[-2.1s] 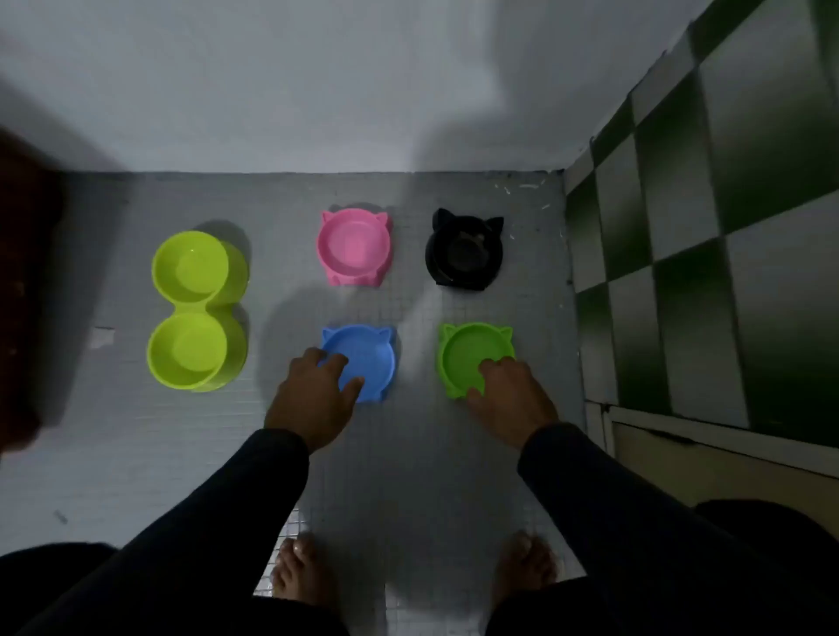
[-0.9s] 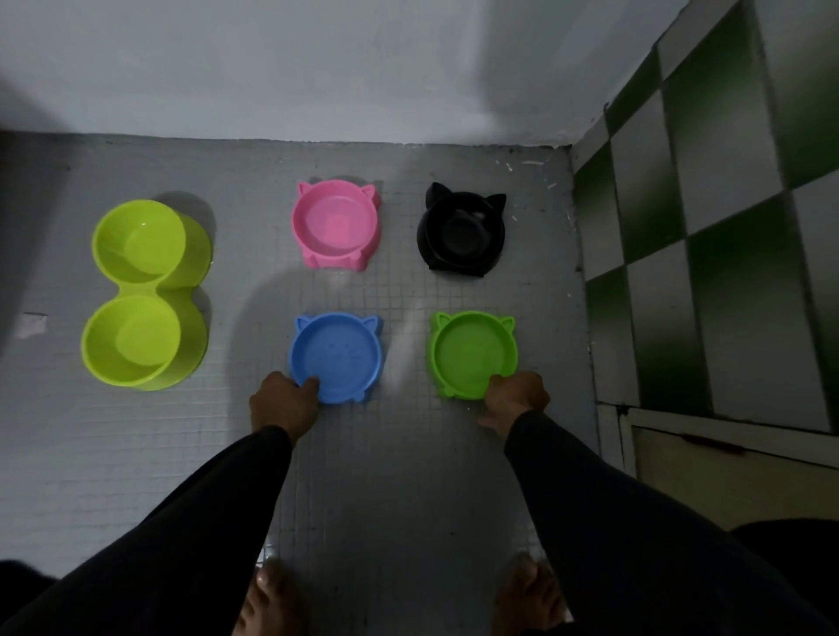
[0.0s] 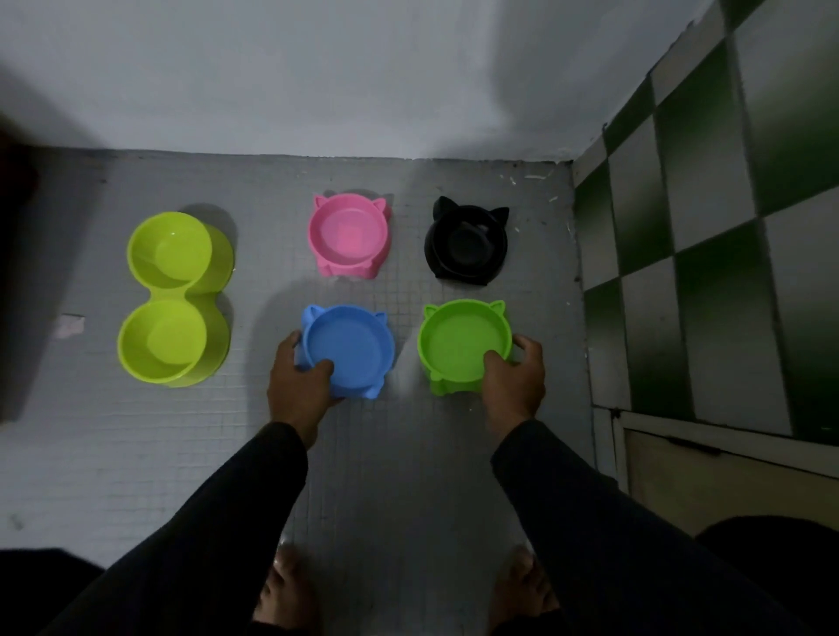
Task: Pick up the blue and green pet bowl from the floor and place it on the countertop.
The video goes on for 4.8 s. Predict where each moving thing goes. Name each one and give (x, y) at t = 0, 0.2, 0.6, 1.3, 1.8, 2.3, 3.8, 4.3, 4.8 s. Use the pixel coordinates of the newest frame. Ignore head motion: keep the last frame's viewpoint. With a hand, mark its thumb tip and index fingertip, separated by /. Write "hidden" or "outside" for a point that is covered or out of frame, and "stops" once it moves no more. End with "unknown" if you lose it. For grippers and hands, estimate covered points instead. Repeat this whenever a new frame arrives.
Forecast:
blue cat-shaped pet bowl: (349, 350) (348, 358) (303, 343) hidden hidden hidden hidden hidden hidden
green cat-shaped pet bowl: (464, 344) (457, 352) (545, 340) hidden hidden hidden hidden hidden hidden
left hand: (331, 365)/(303, 333) (325, 379)/(300, 342) (257, 388)/(236, 306) unknown
right hand: (489, 356)/(507, 338) (485, 367)/(504, 339) (588, 381)/(622, 317) unknown

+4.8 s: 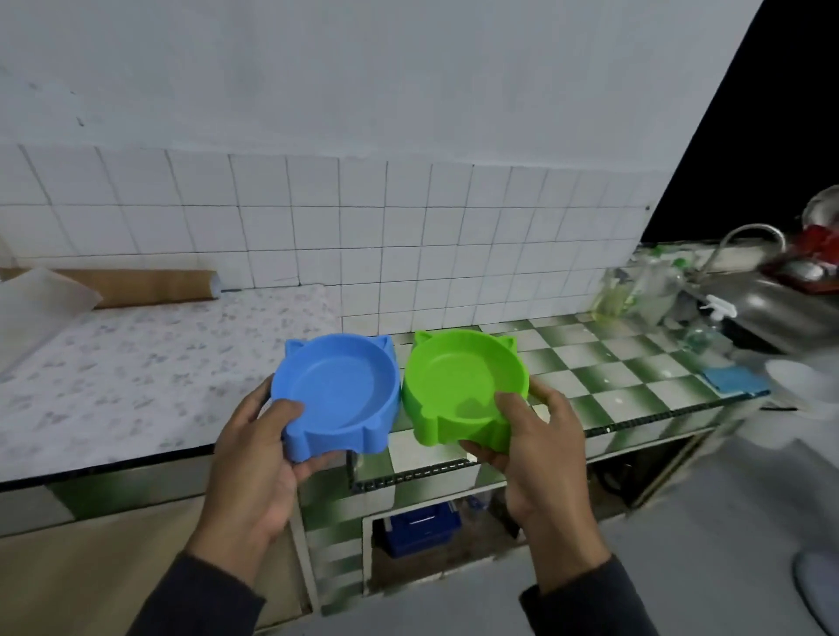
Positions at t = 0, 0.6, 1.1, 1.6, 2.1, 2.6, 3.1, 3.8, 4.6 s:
blue cat-shaped pet bowl: (336, 392) (470, 364) (486, 333) (478, 309) (474, 318) (473, 339) (465, 356) (461, 362) (459, 367)
green cat-shaped pet bowl: (465, 386) (573, 365) (562, 335) (539, 308) (523, 312) (516, 329) (507, 349) stops
left hand: (300, 403)/(299, 373) (441, 373)/(427, 350) (465, 342)/(453, 322) (461, 318)/(450, 302) (461, 328)/(445, 316) (466, 352)/(446, 342) (458, 367)/(438, 360) (451, 369)/(428, 365) (444, 376)/(426, 372)
right hand: (499, 393)/(515, 373) (594, 376)/(605, 363) (579, 348)/(589, 337) (552, 322)/(562, 311) (536, 325)/(541, 314) (528, 345)/(530, 328) (521, 361)/(518, 346) (519, 353)/(515, 350) (520, 361)/(518, 360)

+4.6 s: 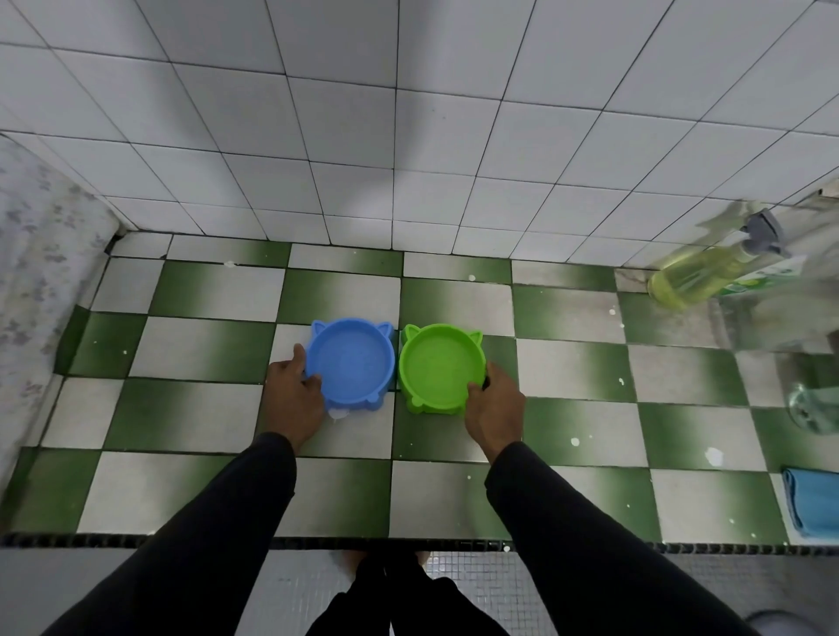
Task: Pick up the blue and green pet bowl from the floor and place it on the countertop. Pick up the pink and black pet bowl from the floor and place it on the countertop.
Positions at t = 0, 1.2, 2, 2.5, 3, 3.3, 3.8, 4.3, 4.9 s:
blue cat-shaped pet bowl: (350, 363) (341, 383) hidden hidden hidden hidden hidden hidden hidden
green cat-shaped pet bowl: (442, 367) (441, 396) hidden hidden hidden hidden hidden hidden hidden
left hand: (314, 373)/(297, 348) (234, 367)/(210, 337) outside unknown
right hand: (474, 386)/(474, 381) (392, 345)/(398, 313) outside outside unknown

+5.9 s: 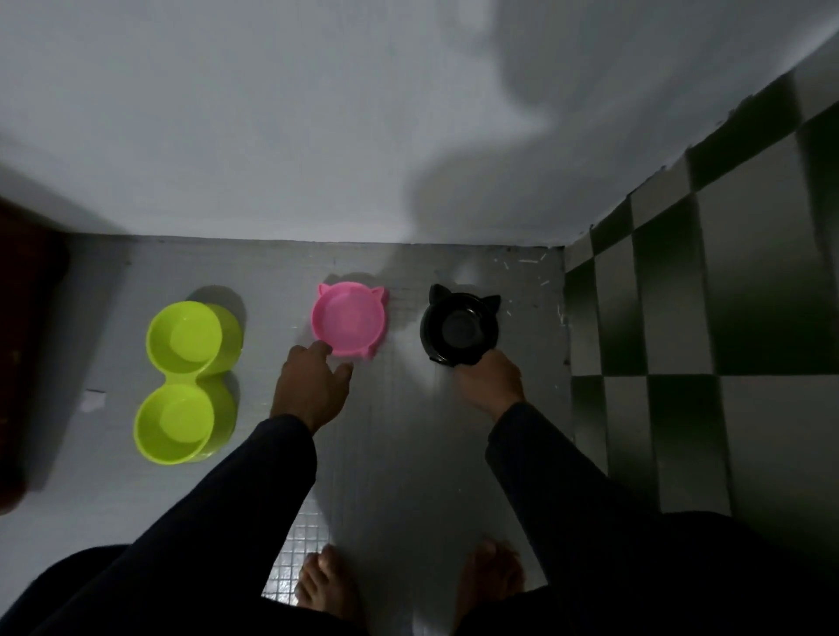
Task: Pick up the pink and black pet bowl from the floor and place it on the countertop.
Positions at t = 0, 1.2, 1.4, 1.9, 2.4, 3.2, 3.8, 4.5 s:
pink cat-shaped pet bowl: (349, 319) (348, 320) (350, 322) (347, 321) (350, 322) (303, 289) hidden hidden
black cat-shaped pet bowl: (460, 327) (457, 328) (457, 326) (461, 323) (439, 322) (455, 283) hidden hidden
left hand: (347, 362)/(328, 352) (332, 334)/(327, 352) (332, 336)/(329, 353) (332, 341)/(324, 342) (338, 340)/(313, 309) (284, 327)/(244, 269) unknown
right hand: (464, 370)/(472, 373) (469, 351)/(478, 360) (469, 343)/(482, 354) (476, 334)/(486, 344) (459, 336)/(482, 312) (492, 312)/(532, 260) unknown

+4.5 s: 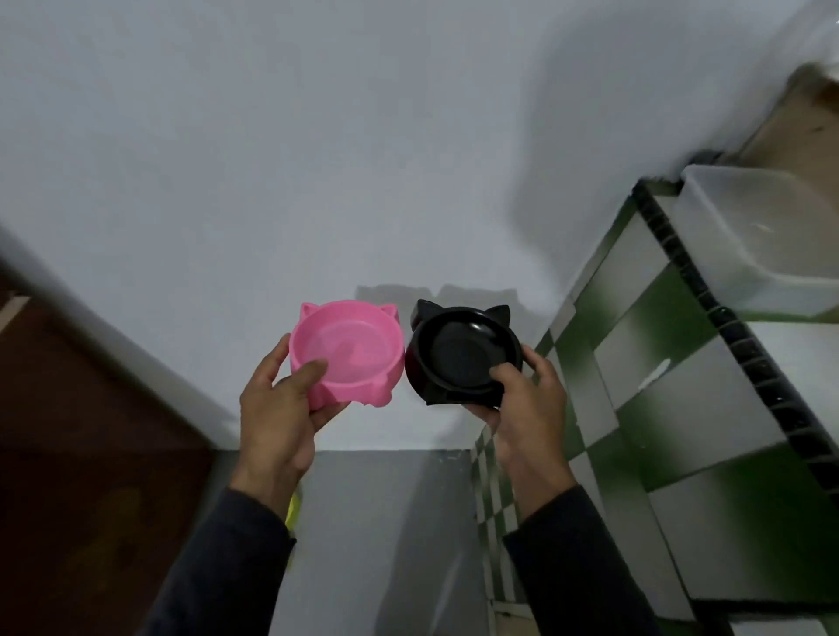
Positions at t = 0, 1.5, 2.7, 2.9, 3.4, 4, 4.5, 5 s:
pink cat-shaped pet bowl: (346, 350) (669, 596) hidden hidden hidden hidden hidden hidden
black cat-shaped pet bowl: (463, 354) outside hidden hidden hidden hidden hidden hidden
left hand: (328, 366)/(299, 332) (593, 546)/(583, 432) unknown
right hand: (490, 371)/(513, 339) outside unknown

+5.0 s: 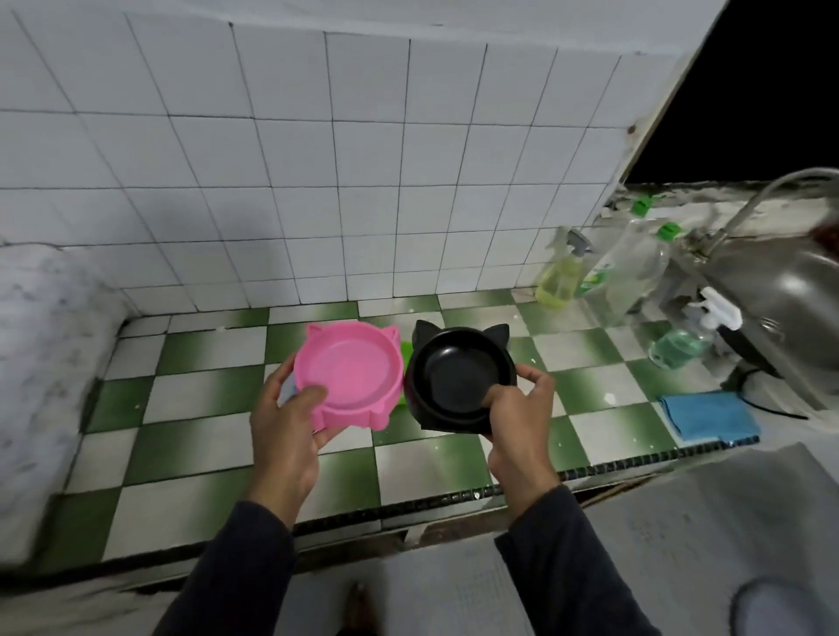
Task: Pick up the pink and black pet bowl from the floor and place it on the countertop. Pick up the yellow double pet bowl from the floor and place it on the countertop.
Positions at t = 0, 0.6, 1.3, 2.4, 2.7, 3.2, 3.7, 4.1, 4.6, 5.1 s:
pink cat-shaped pet bowl: (349, 372) (322, 392) (330, 449) stops
black cat-shaped pet bowl: (460, 376) (419, 385) (415, 434) (412, 442) (411, 442) (411, 443) (411, 442) (411, 442) (411, 442) hidden
left hand: (329, 393)/(303, 354) (301, 405)/(280, 380) (298, 448)/(294, 439) (292, 456)/(299, 454) (295, 457)/(304, 459) (291, 462)/(299, 459) (303, 442)/(292, 444) (307, 405)/(292, 402) (217, 404)/(190, 381) outside
right hand: (490, 402)/(513, 367) (449, 405)/(463, 372) (444, 447)/(445, 412) (442, 433)/(447, 423) (444, 433)/(449, 435) (444, 439)/(445, 438) (431, 430)/(434, 414) (405, 395)/(406, 373) (340, 351)/(336, 333) (94, 405)/(98, 376)

